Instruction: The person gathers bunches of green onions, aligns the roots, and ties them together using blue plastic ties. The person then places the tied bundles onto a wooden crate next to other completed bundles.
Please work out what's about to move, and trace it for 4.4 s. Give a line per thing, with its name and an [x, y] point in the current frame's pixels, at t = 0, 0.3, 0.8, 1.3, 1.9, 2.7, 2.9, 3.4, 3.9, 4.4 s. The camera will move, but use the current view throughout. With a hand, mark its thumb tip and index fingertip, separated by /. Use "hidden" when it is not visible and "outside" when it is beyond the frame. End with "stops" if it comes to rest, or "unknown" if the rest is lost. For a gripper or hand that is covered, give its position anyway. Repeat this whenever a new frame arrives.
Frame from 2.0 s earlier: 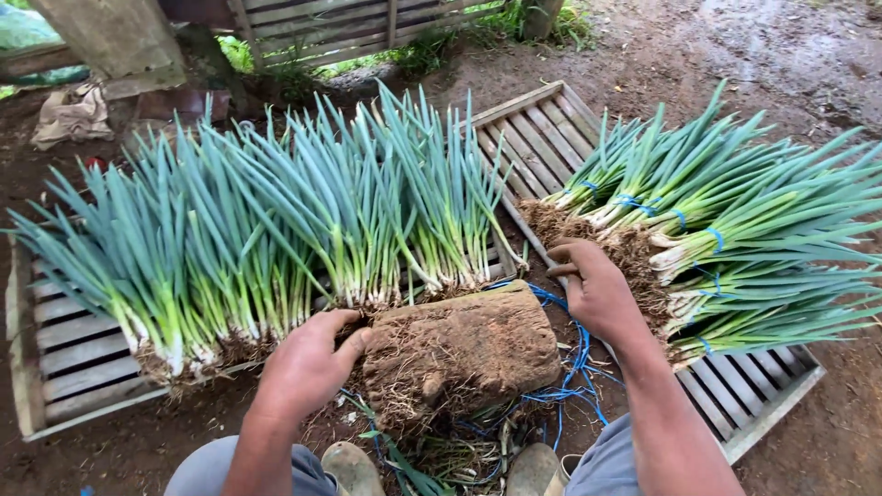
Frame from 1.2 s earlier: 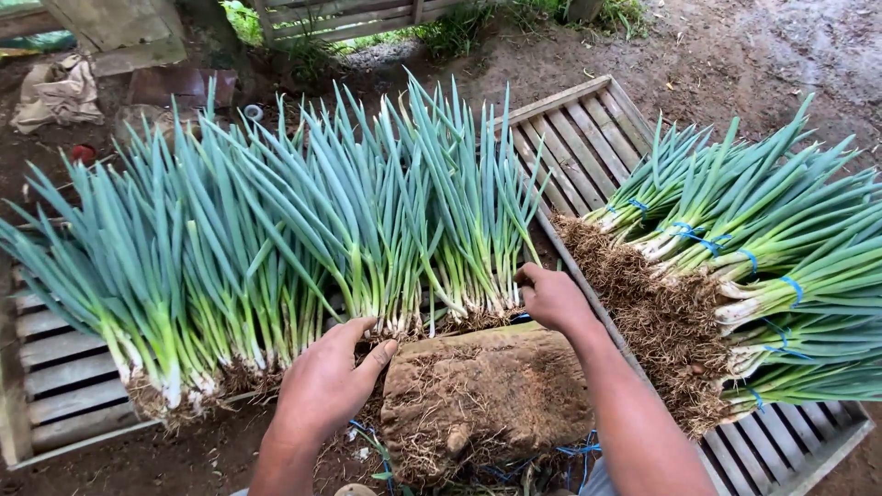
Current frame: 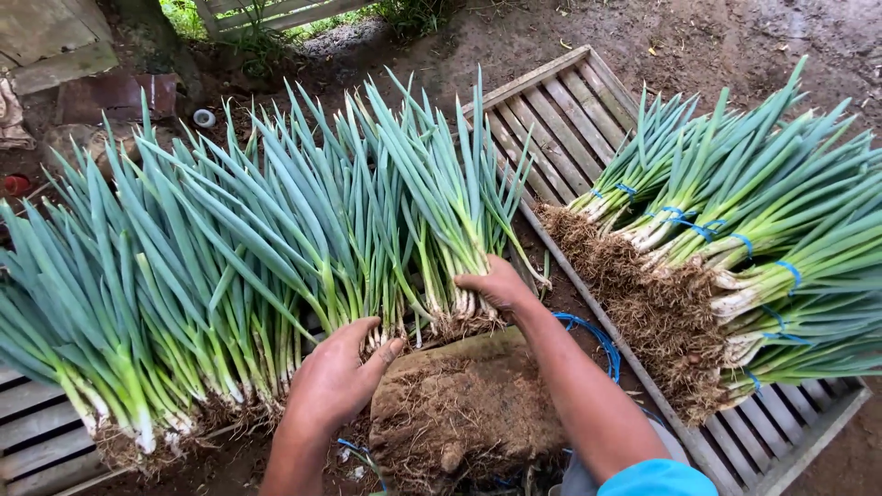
bunch of green onions: [455, 220] [481, 245] [464, 339] [464, 339] [461, 329] [470, 343] [467, 340] [459, 340] [440, 336] [440, 348]
left hand: [398, 345]/[373, 319] [391, 357]/[369, 332] [442, 424]/[424, 400] [450, 433]/[440, 410] [454, 431]/[449, 406] [466, 379]/[460, 373] [449, 371]/[453, 357] [456, 375]/[456, 360] [447, 364]/[445, 351] [453, 365]/[433, 359]
right hand: [453, 282]/[463, 274] [490, 341]/[522, 319] [501, 393]/[500, 383] [495, 392]/[497, 360] [480, 401]/[475, 358] [477, 437]/[476, 378] [477, 444]/[469, 387] [480, 408]/[468, 368] [463, 420]/[454, 375] [466, 420]/[463, 401]

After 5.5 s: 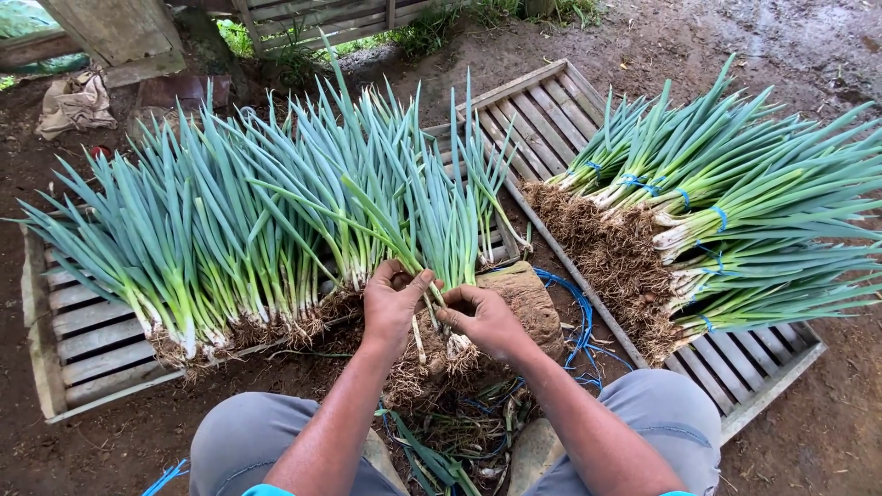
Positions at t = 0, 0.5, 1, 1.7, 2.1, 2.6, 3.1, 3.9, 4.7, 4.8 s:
bunch of green onions: [413, 245] [405, 239] [393, 242] [373, 237] [371, 233] [368, 230] [361, 235] [319, 230] [306, 235] [315, 235]
left hand: [435, 267]/[416, 263] [420, 271]/[418, 265] [396, 260]/[412, 251] [381, 256]/[397, 254] [380, 262]/[395, 263] [372, 252]/[395, 250] [401, 256]/[394, 256] [364, 249]/[350, 249] [355, 257]/[338, 256] [365, 260]/[349, 260]
right hand: [434, 315]/[437, 304] [431, 320]/[436, 307] [428, 319]/[424, 313] [440, 335]/[455, 316] [456, 301]/[461, 293] [449, 306]/[443, 281] [436, 339]/[418, 289] [439, 332]/[429, 321] [430, 336]/[437, 291] [417, 334]/[422, 292]

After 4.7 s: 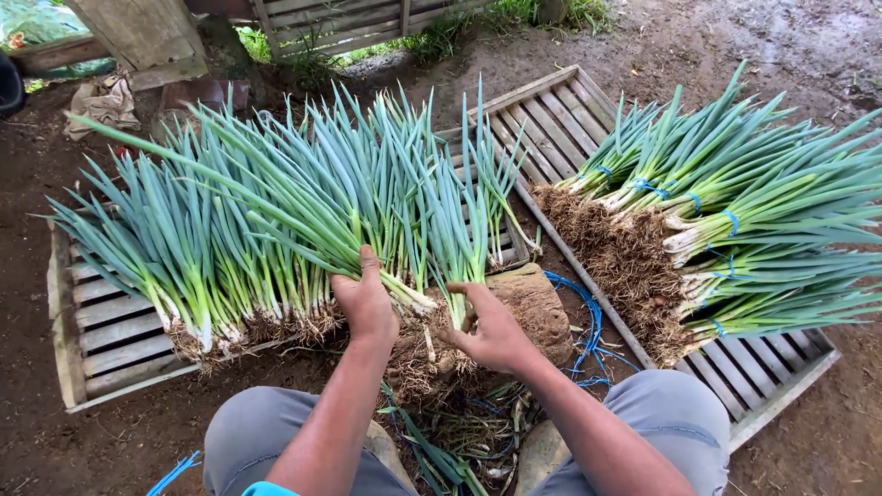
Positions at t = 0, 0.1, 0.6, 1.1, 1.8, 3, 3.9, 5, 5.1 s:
bunch of green onions: [320, 231] [329, 232] [319, 229] [318, 232] [296, 235] [354, 230] [354, 246] [461, 271] [451, 266]
left hand: [367, 254]/[350, 253] [377, 257]/[361, 257] [366, 256]/[350, 256] [367, 255]/[347, 254] [347, 252]/[332, 250] [396, 258]/[401, 265] [400, 265]/[408, 270] [472, 304]/[494, 344] [454, 294]/[482, 327]
right hand: [439, 333]/[447, 289] [427, 330]/[431, 289] [440, 335]/[446, 323] [445, 318]/[450, 330] [434, 332]/[435, 317] [428, 328]/[430, 305] [433, 323]/[416, 315] [468, 281]/[472, 249] [480, 263]/[481, 229]

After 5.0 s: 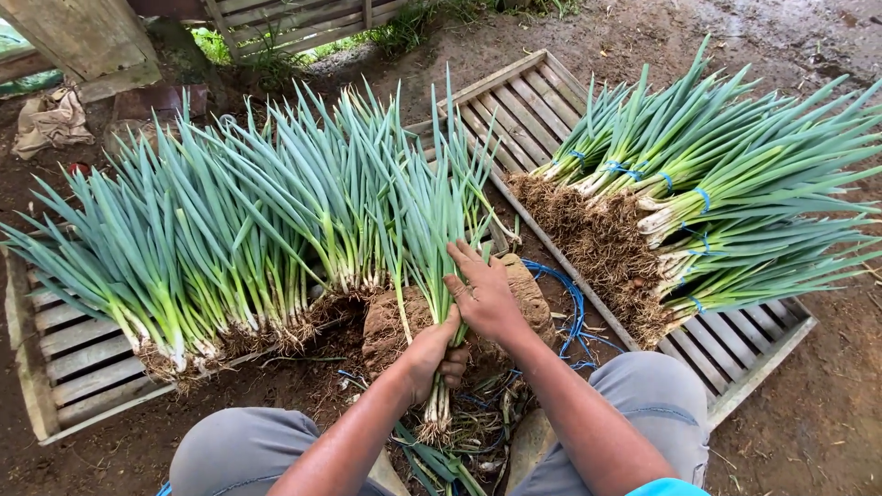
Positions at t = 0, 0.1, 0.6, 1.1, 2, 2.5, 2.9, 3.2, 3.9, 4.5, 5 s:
bunch of green onions: [438, 269] [428, 264] [325, 253] [337, 254] [369, 252] [341, 248] [359, 256] [420, 259] [348, 257] [322, 268] [317, 276]
left hand: [452, 302]/[477, 340] [433, 293]/[463, 324] [319, 280]/[369, 276] [355, 284]/[398, 296] [396, 282]/[426, 296] [425, 300]/[417, 295] [427, 309]/[419, 299] [454, 326]/[449, 318] [407, 282]/[416, 300] [381, 276]/[395, 293] [377, 270]/[388, 278]
right hand: [445, 279]/[448, 246] [455, 260]/[455, 225] [452, 319]/[456, 301] [437, 335]/[447, 306] [436, 345]/[430, 306] [429, 348]/[419, 306] [441, 309]/[437, 310] [458, 275]/[458, 246] [425, 324]/[434, 290] [425, 330]/[419, 318] [420, 322]/[413, 318]

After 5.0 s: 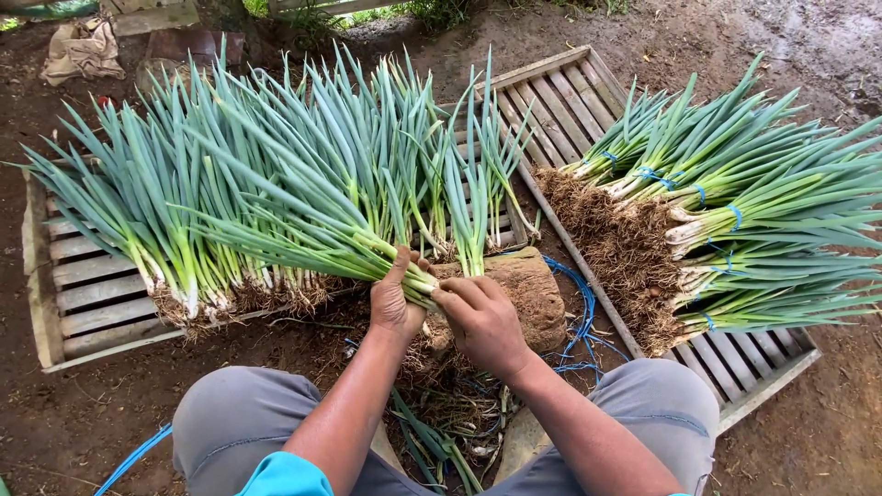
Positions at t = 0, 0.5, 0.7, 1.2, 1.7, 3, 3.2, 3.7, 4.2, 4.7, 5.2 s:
bunch of green onions: [342, 241] [336, 243] [326, 239] [344, 252] [351, 228] [376, 211] [355, 216] [297, 218] [305, 220] [270, 231] [274, 227]
left hand: [399, 244]/[408, 254] [395, 241]/[401, 259] [390, 244]/[388, 259] [420, 262]/[413, 278] [402, 263]/[407, 274] [443, 269]/[430, 255] [424, 260]/[401, 239] [378, 250]/[367, 244] [387, 253]/[379, 273] [359, 257]/[358, 256] [361, 262]/[354, 257]
right hand: [440, 301]/[433, 295] [443, 303]/[444, 298] [449, 296]/[436, 299] [494, 273]/[453, 289] [466, 298]/[480, 276] [477, 285]/[483, 286] [488, 272]/[492, 272] [459, 316]/[467, 336] [467, 291]/[457, 266] [467, 264]/[469, 257] [487, 272]/[487, 263]

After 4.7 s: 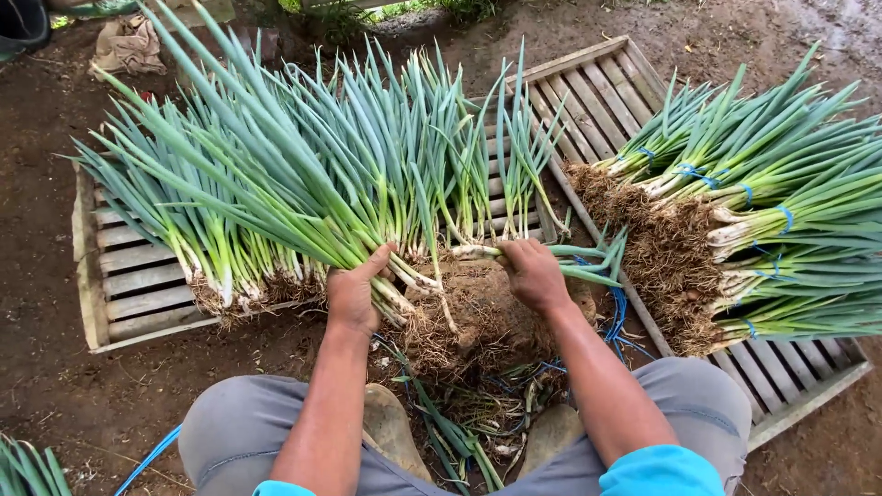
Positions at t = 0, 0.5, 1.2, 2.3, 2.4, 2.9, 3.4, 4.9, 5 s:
bunch of green onions: [306, 220] [310, 217] [356, 218] [406, 221] [412, 219] [400, 216] [406, 215] [329, 213] [376, 212]
left hand: [391, 248]/[389, 248] [392, 254]/[385, 248] [425, 260]/[415, 256] [460, 287]/[446, 272] [462, 288]/[454, 284] [452, 275]/[451, 268] [431, 266]/[459, 258] [420, 276]/[408, 267] [445, 297]/[440, 287]
right hand: [496, 259]/[499, 252] [515, 267]/[516, 258] [500, 299]/[494, 300] [474, 280]/[499, 252] [461, 294]/[474, 266] [480, 279]/[480, 265] [452, 292]/[451, 270] [459, 300]/[446, 270] [483, 276]/[471, 245]

